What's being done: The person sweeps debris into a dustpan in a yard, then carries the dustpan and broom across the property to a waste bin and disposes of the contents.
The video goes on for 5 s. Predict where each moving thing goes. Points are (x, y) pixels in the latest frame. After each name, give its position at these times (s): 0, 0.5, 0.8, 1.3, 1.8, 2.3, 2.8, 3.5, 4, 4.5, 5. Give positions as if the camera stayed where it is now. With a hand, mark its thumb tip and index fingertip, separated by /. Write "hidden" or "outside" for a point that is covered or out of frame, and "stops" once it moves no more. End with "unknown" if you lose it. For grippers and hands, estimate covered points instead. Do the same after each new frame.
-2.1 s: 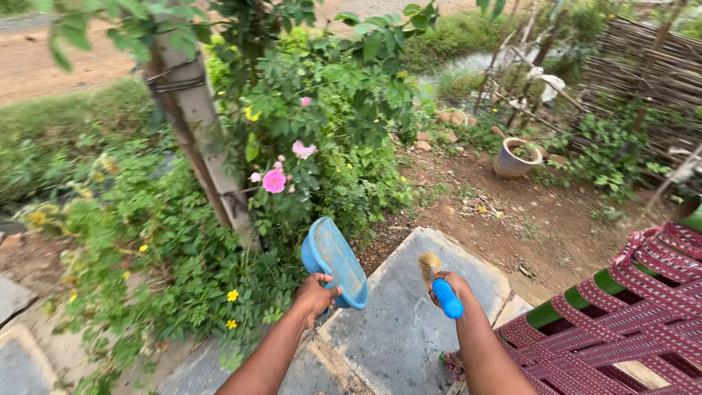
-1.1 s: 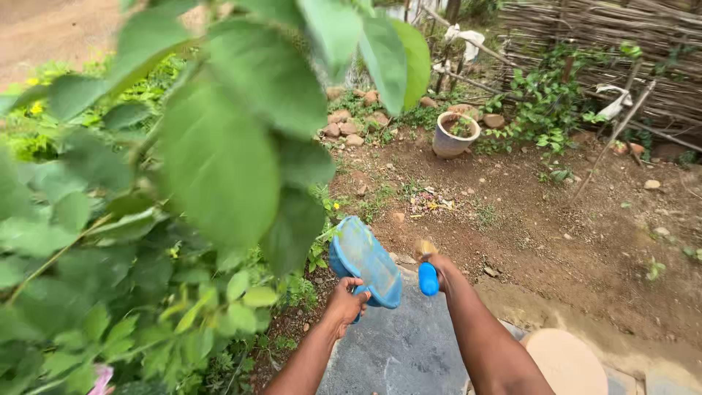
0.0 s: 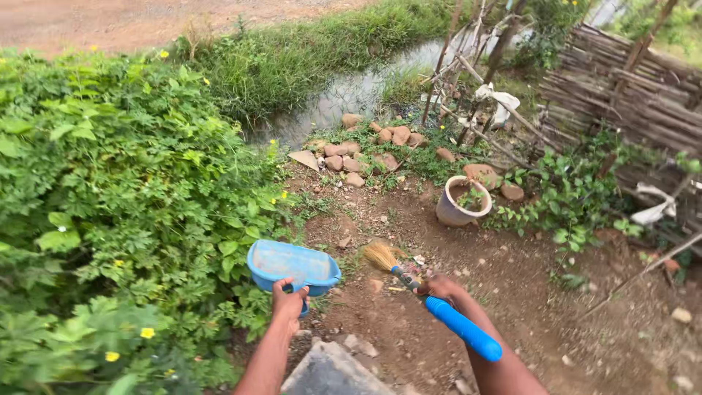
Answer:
blue plastic dustpan: (293, 268) (344, 250) (359, 234) (373, 229) (422, 227) (430, 218) (429, 204) (457, 227) (467, 260) (467, 293) (443, 303)
grass broom with blue handle: (397, 271) (440, 226) (450, 215) (463, 235) (508, 237) (521, 207) (508, 174) (504, 163) (516, 193) (505, 229) (476, 246)
left hand: (308, 289)/(291, 278) (364, 270)/(346, 264) (374, 258)/(360, 251) (388, 254)/(375, 247) (439, 245)/(426, 239) (447, 233)/(435, 229) (445, 216)/(436, 214) (482, 242)/(472, 246) (494, 274)/(481, 278) (493, 300)/(486, 308) (466, 314)/(457, 318)
right hand: (416, 300)/(413, 294) (464, 264)/(460, 251) (508, 257)/(503, 237) (519, 270)/(518, 268) (572, 276)/(565, 270) (575, 242)/(578, 236) (556, 205)/(555, 197) (530, 182)/(527, 176) (518, 196)/(512, 186) (504, 231)/(497, 223) (475, 248)/(467, 239)

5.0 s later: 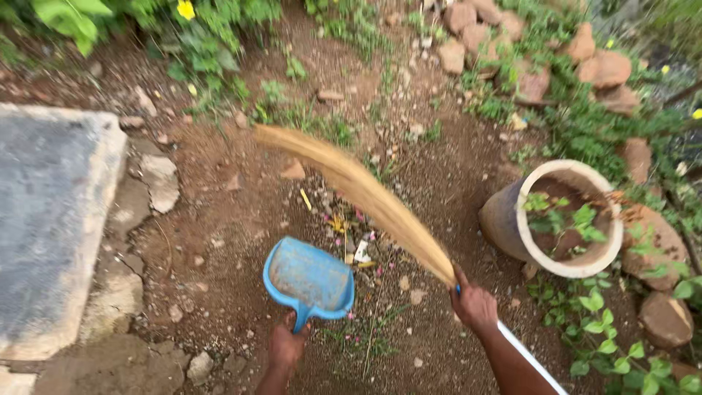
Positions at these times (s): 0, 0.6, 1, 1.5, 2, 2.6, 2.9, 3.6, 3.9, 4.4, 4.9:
blue plastic dustpan: (308, 280) (318, 263) (323, 249) (320, 258) (323, 264) (322, 280) stops
grass broom with blue handle: (455, 287) (411, 273) (415, 325) (400, 267) (393, 328) (403, 315) (400, 346) (412, 337) (437, 323) (459, 301) (459, 301)
pile of petals, twigs and scraps: (344, 225) (344, 225) (344, 225) (344, 225) (331, 249) (314, 279) (306, 291) (308, 283) stops
left hand: (307, 327)/(297, 315) (301, 299)/(298, 294) (301, 298)/(295, 293) (304, 295)/(298, 289) (297, 308)/(291, 303) (300, 317)/(298, 309) (303, 318)/(298, 308) (300, 321)/(296, 314) (295, 325)/(291, 314) (294, 326)/(290, 315) (290, 329)/(292, 316)
right hand: (449, 288)/(458, 266) (409, 270)/(411, 256) (410, 323)/(408, 300) (398, 266)/(402, 251) (393, 324)/(385, 305) (400, 313)/(406, 293) (395, 341)/(394, 317) (405, 336)/(405, 312) (435, 322)/(441, 307) (385, 279)/(375, 254) (379, 291)/(372, 281)

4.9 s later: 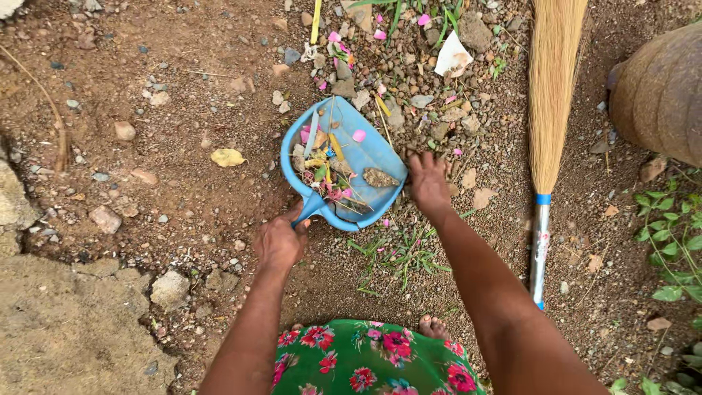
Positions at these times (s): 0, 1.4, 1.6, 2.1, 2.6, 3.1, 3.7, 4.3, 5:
blue plastic dustpan: (342, 163) (340, 142) (336, 136) (356, 109) (356, 106) (357, 110) (357, 110) (351, 108) (325, 93)
square white paper scrap: hidden (349, 133) (350, 127) (367, 104) (373, 94) (370, 96) (368, 97) (368, 94) (339, 72)
stained white paper scrap: (452, 56) (452, 56) (452, 56) (440, 56) (373, 120) (367, 127) (368, 125) (367, 122) (351, 96)
pile of petals, twigs and scraps: (326, 167) (319, 142) (319, 136) (337, 111) (336, 103) (335, 106) (334, 105) (332, 106) (309, 101)
left hand: (300, 228)/(300, 209) (312, 210)/(308, 197) (314, 203)/(308, 185) (312, 167)/(312, 150) (311, 166)/(311, 149) (300, 156)/(309, 144) (309, 165)/(309, 145) (308, 167)/(307, 147) (306, 169)/(294, 152)
right hand: (425, 176)/(415, 161) (393, 101)/(388, 83) (382, 124)/(383, 104) (415, 88)/(441, 48) (394, 134)/(395, 112) (433, 137)/(431, 126) (423, 156)/(440, 137) (411, 153)/(415, 128) (378, 180)/(383, 144)

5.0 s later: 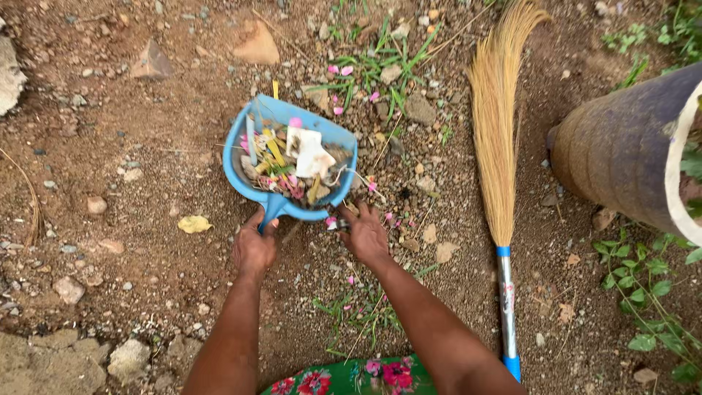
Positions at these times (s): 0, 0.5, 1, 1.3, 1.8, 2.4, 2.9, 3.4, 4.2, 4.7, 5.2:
blue plastic dustpan: (291, 158) (291, 163) (291, 167) (301, 167) (328, 174) (320, 175) (269, 160) hidden hidden hidden hidden
grass broom with blue handle: (502, 251) (502, 251) (502, 251) (502, 251) (498, 253) (547, 149) outside hidden hidden hidden hidden
square white paper scrap: (302, 140) (302, 145) (302, 149) (316, 147) (342, 156) hidden hidden hidden hidden hidden hidden
stained white paper scrap: (314, 160) (315, 164) (315, 168) (328, 167) (364, 173) (370, 163) (367, 96) hidden hidden hidden hidden
pile of petals, twigs and scraps: (275, 166) (277, 170) (277, 174) (288, 172) (316, 178) (304, 181) (232, 178) hidden hidden hidden hidden
left hand: (274, 227)/(263, 211) (276, 232)/(271, 220) (274, 234)/(267, 219) (280, 237)/(274, 221) (305, 236)/(299, 220) (298, 259)/(284, 238) (258, 332)/(229, 279) unknown
right hand: (344, 234)/(346, 201) (361, 194)/(364, 184) (369, 232)/(358, 227) (361, 198)/(369, 175) (486, 263)/(512, 260) (540, 186)/(559, 163) outside outside unknown

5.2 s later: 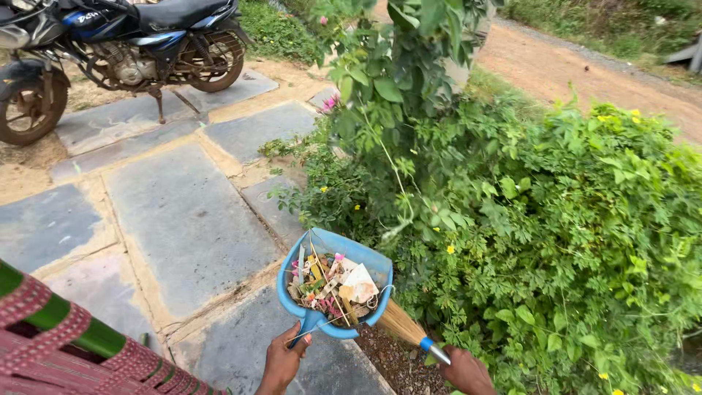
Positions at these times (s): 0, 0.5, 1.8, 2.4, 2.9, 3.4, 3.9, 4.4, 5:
blue plastic dustpan: (335, 283) (292, 259) (214, 202) (212, 167) (191, 130) (177, 89) (185, 48) (178, 19) (204, 2)
grass broom with blue handle: (426, 343) (378, 302) (271, 244) (269, 193) (257, 138) (230, 85) (224, 44) (201, 13) outside
stained white paper scrap: (359, 284) (317, 259) (242, 198) (235, 157) (211, 122) (197, 88) (200, 48) (191, 20) (214, 5)
pile of petals, twigs and scraps: (320, 286) (278, 262) (201, 207) (201, 170) (180, 134) (169, 91) (177, 49) (171, 20) (198, 3)
left hand: (310, 341)/(302, 326) (266, 310)/(259, 296) (201, 253)/(196, 243) (214, 204)/(205, 202) (197, 161)/(187, 165) (168, 114)/(165, 115) (172, 69)/(170, 71) (161, 34)/(163, 36) (187, 14)/(189, 15)
right hand: (443, 369)/(444, 359) (400, 330)/(404, 318) (317, 277)/(312, 264) (307, 224)/(303, 211) (290, 176)/(289, 167) (264, 128)/(265, 122) (256, 83)/(259, 79) (232, 54)/(235, 50) (240, 37)/(246, 34)

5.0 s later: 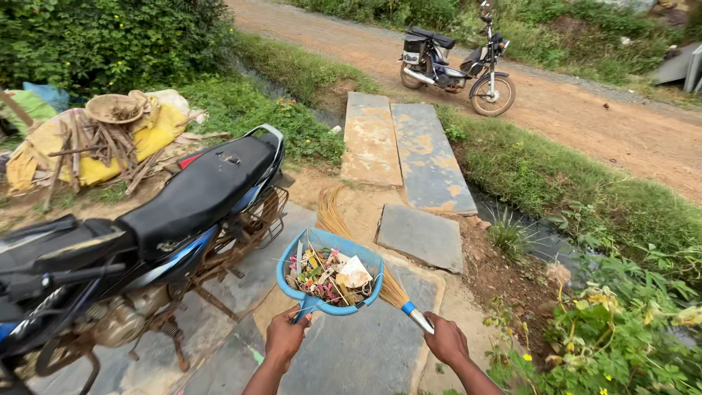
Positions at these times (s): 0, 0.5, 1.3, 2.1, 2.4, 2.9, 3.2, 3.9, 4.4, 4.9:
blue plastic dustpan: (329, 271) (347, 189) (337, 129) (332, 103) (320, 97) (311, 93) (302, 84) (262, 86) (216, 92) (171, 98)
grass broom with blue handle: (408, 307) (399, 221) (379, 167) (362, 126) (349, 121) (341, 109) (336, 100) (293, 94) (250, 93) (197, 95)
stained white paper scrap: (353, 273) (365, 191) (351, 131) (344, 104) (330, 96) (321, 93) (311, 83) (271, 85) (223, 89) (177, 95)
pile of petals, twigs and scraps: (318, 274) (338, 191) (331, 131) (327, 105) (315, 98) (307, 94) (299, 86) (259, 89) (213, 94) (170, 101)
left hand: (310, 318)/(303, 307) (328, 218)/(326, 213) (322, 149)/(320, 149) (324, 118)/(322, 119) (314, 112)/(312, 112) (306, 106)/(303, 107) (301, 97)/(297, 99) (262, 98)/(260, 100) (222, 103)/(218, 106) (184, 108)/(179, 112)
right hand: (427, 336)/(425, 314) (412, 238)/(413, 225) (387, 177)/(389, 170) (371, 132)/(372, 126) (358, 127)/(358, 122) (350, 114)/(349, 110) (346, 104)/(344, 100) (303, 94)/(299, 92) (260, 92)/(255, 91) (209, 93)/(202, 92)

